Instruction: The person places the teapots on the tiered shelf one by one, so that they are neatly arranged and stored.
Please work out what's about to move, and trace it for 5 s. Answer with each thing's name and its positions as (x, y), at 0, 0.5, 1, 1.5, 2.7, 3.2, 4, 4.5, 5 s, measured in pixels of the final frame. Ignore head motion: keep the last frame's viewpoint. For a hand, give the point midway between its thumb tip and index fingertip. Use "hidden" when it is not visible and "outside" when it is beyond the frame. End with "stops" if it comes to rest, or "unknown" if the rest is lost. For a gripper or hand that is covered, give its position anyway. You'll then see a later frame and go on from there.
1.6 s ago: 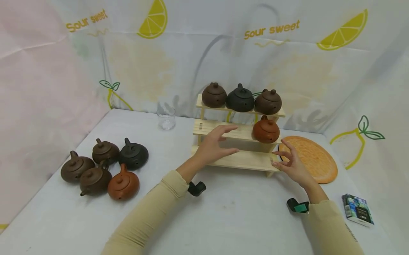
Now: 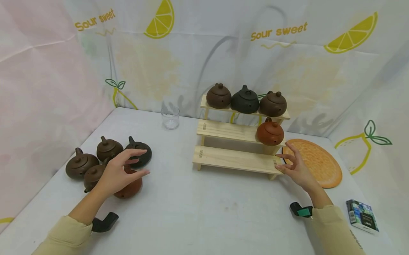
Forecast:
red-orange clay teapot: (128, 184) (128, 184) (127, 184) (136, 185) (192, 156) (216, 148) (242, 134) stops
left hand: (142, 163) (129, 180) (128, 192) (136, 190) (193, 162) (216, 152) (242, 138) (243, 136) (240, 133)

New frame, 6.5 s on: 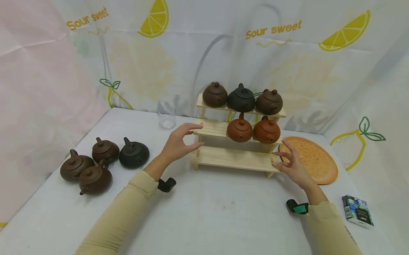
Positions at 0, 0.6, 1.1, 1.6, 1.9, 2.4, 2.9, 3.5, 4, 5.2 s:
black clay teapot: (134, 154) (134, 154) (134, 154) (135, 154) (140, 154) (144, 153) (147, 155) (161, 144) (179, 133) (210, 130)
left hand: (199, 136) (166, 138) (144, 142) (135, 144) (138, 147) (141, 146) (145, 147) (158, 138) (177, 127) (211, 125)

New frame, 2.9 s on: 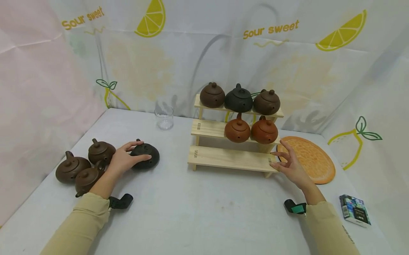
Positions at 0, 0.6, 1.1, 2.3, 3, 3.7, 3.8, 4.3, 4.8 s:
black clay teapot: (144, 156) (158, 145) (177, 134) (207, 130) stops
left hand: (142, 148) (156, 139) (174, 128) (209, 125) (210, 124) (209, 129) (209, 129) (195, 127) (157, 132)

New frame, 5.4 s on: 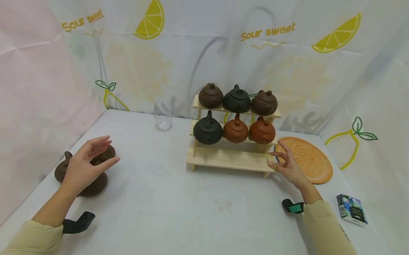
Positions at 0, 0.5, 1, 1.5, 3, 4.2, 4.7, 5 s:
brown clay teapot: (92, 183) (92, 183) (92, 183) (92, 181) (142, 167) (204, 164) (221, 164) (233, 166)
left hand: (109, 149) (90, 165) (84, 181) (88, 188) (139, 169) (202, 166) (221, 165) (233, 167)

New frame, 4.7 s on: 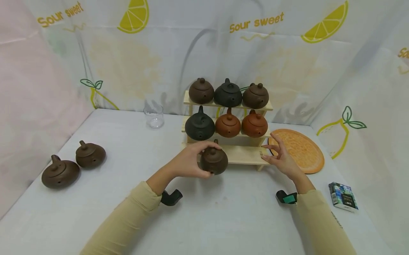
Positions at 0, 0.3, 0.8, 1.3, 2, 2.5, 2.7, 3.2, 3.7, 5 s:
brown clay teapot: (213, 160) (226, 162) (242, 158) (251, 156) stops
left hand: (213, 162) (226, 163) (244, 159) (253, 157) (255, 154) (241, 156) (233, 159) (211, 166) (177, 158) (96, 141)

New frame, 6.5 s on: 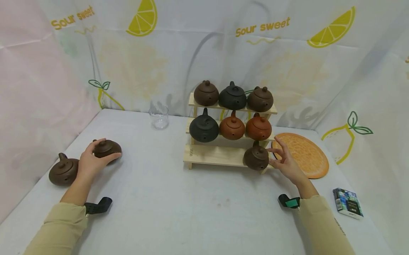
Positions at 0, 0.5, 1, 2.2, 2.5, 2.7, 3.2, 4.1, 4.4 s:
brown clay teapot: (107, 152) (120, 149) (142, 147) (193, 162) (207, 164) (216, 164) (229, 160) (232, 155) (232, 155)
left hand: (106, 144) (118, 143) (141, 145) (193, 164) (208, 166) (217, 166) (231, 163) (235, 156) (232, 156)

